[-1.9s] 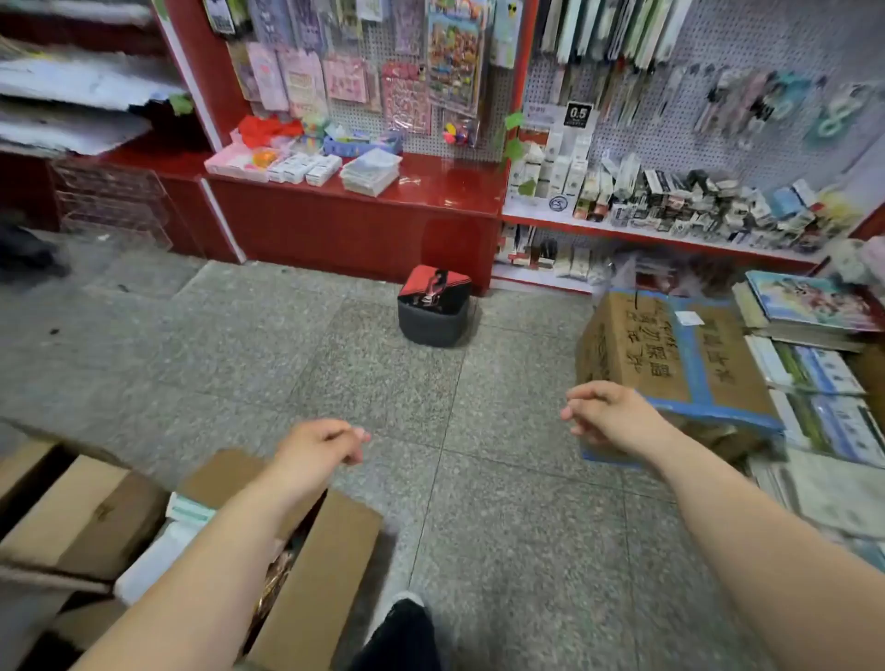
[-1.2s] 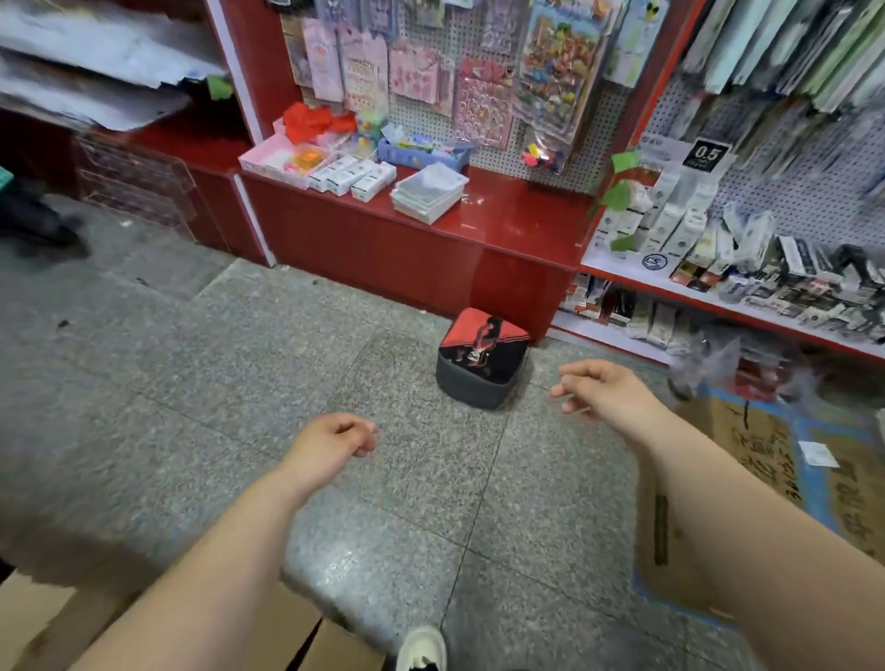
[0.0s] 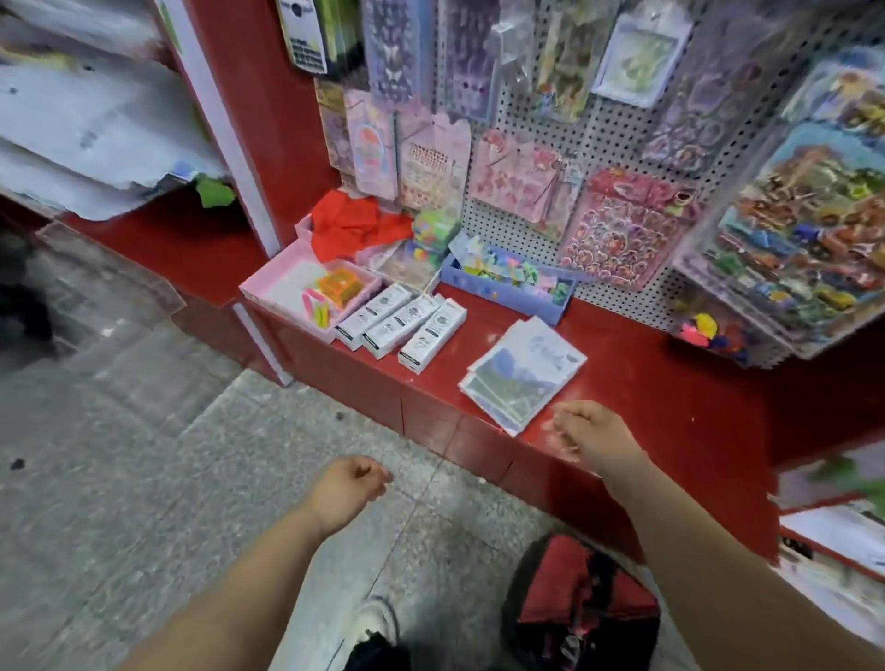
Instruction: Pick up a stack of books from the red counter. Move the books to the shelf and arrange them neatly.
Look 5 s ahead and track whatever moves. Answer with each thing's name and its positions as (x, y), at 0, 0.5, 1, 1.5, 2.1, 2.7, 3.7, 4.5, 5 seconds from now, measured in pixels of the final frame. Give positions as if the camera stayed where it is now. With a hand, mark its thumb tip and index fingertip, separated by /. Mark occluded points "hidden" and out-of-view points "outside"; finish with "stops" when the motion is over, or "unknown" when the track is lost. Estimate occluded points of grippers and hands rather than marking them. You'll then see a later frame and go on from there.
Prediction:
stack of books with green and blue landscape cover: (524, 372) (524, 372) (528, 372) (544, 377) (567, 346) (386, 134) outside outside hidden
left hand: (380, 468)/(392, 481) (463, 364)/(471, 371) (498, 380)/(498, 367) (510, 386)/(504, 371) (534, 351)/(520, 338) (371, 190)/(332, 157) outside unknown
right hand: (554, 419)/(543, 411) (554, 368)/(560, 366) (541, 378)/(566, 391) (546, 396)/(550, 391) (577, 355)/(583, 353) (406, 130)/(413, 110) outside outside unknown

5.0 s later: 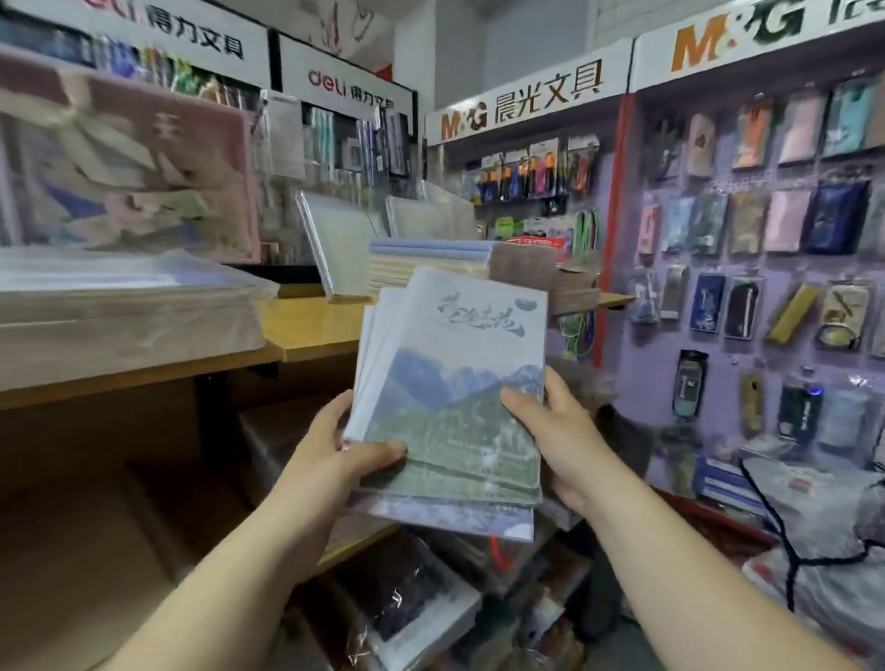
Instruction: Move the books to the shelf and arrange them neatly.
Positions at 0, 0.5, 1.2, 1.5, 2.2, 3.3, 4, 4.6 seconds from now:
stack of books with green and blue landscape cover: (452, 396) (403, 334) (391, 322) (384, 321) (374, 303) (370, 306) (358, 309) (360, 313)
left hand: (407, 456)/(387, 390) (384, 365)/(368, 342) (400, 357)/(349, 290) (379, 350)/(319, 275) (368, 327)/(327, 288) (371, 317)/(335, 274) (352, 256)/(361, 259) (344, 297)/(296, 308)
right hand: (499, 385)/(503, 358) (437, 316)/(419, 308) (410, 300)/(402, 308) (409, 284)/(409, 286) (394, 316)/(382, 296) (394, 279)/(380, 291) (387, 277)/(380, 271) (386, 301)/(376, 314)

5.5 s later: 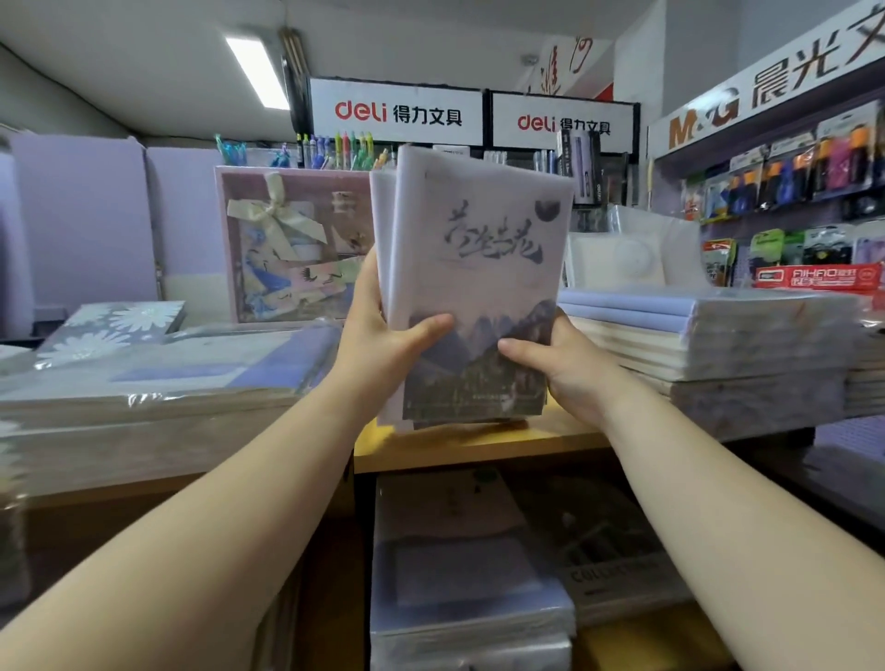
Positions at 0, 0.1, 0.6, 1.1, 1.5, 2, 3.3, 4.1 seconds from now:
stack of books with green and blue landscape cover: (473, 288) (469, 291) (477, 301) (467, 308) (470, 303) (471, 378) (470, 400) (472, 397)
left hand: (451, 318)/(399, 238) (445, 318)/(387, 239) (420, 286)/(360, 235) (419, 332)/(373, 275) (424, 361)/(399, 309) (432, 378)/(431, 395) (439, 430)/(402, 362) (434, 437)/(416, 372)
right hand: (489, 341)/(492, 305) (486, 342)/(495, 302) (502, 293)/(516, 273) (505, 304)/(512, 276) (504, 334)/(508, 313) (504, 364)/(504, 379) (538, 367)/(537, 345) (514, 421)/(509, 371)

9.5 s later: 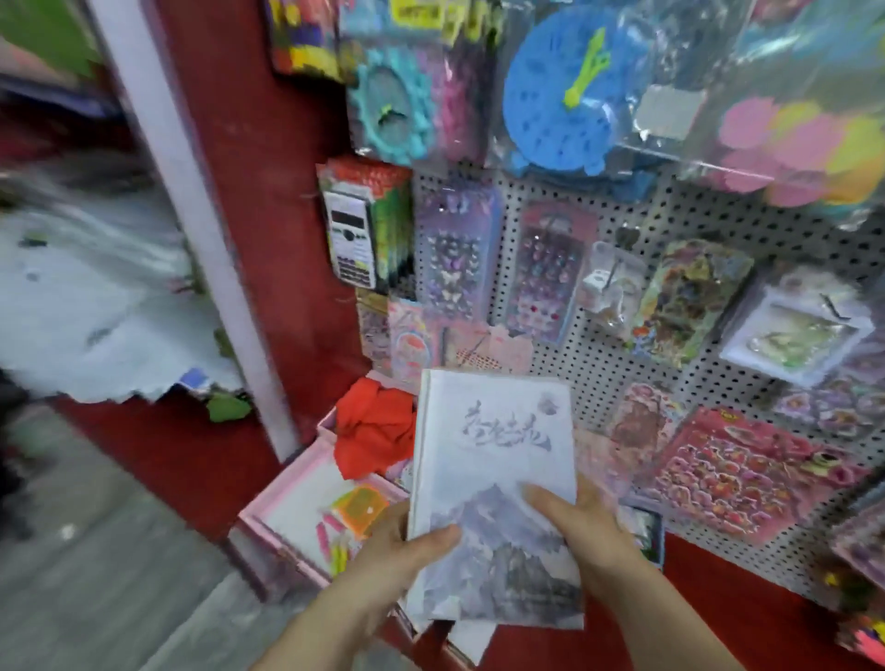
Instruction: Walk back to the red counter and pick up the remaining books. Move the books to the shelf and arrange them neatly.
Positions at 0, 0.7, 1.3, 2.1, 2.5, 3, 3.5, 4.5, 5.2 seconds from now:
stack of books with purple snowy mountain cover: (498, 498) outside outside hidden hidden hidden hidden hidden hidden
left hand: (467, 548)/(466, 513) outside outside unknown
right hand: (509, 481)/(521, 455) (1, 479)/outside outside outside unknown

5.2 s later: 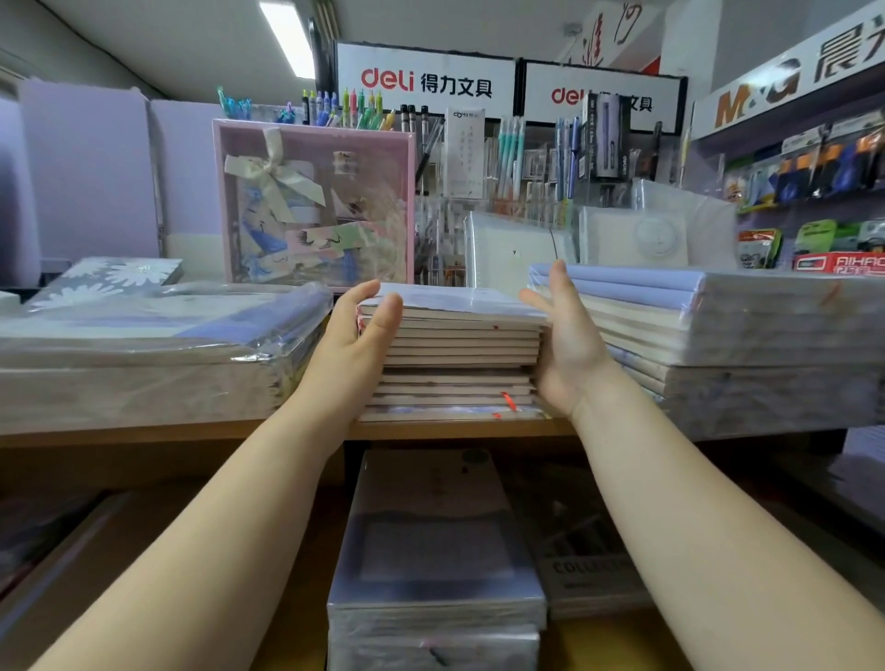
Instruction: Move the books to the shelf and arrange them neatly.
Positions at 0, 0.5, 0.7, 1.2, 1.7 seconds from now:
left hand: (393, 288)/(380, 271) (368, 271)/(375, 294) (375, 272)/(384, 298) (390, 283)/(377, 271) (375, 302)/(365, 296)
right hand: (547, 258)/(500, 288) (500, 279)/(494, 294) (518, 284)/(509, 298) (530, 285)/(514, 286) (546, 290)/(528, 296)

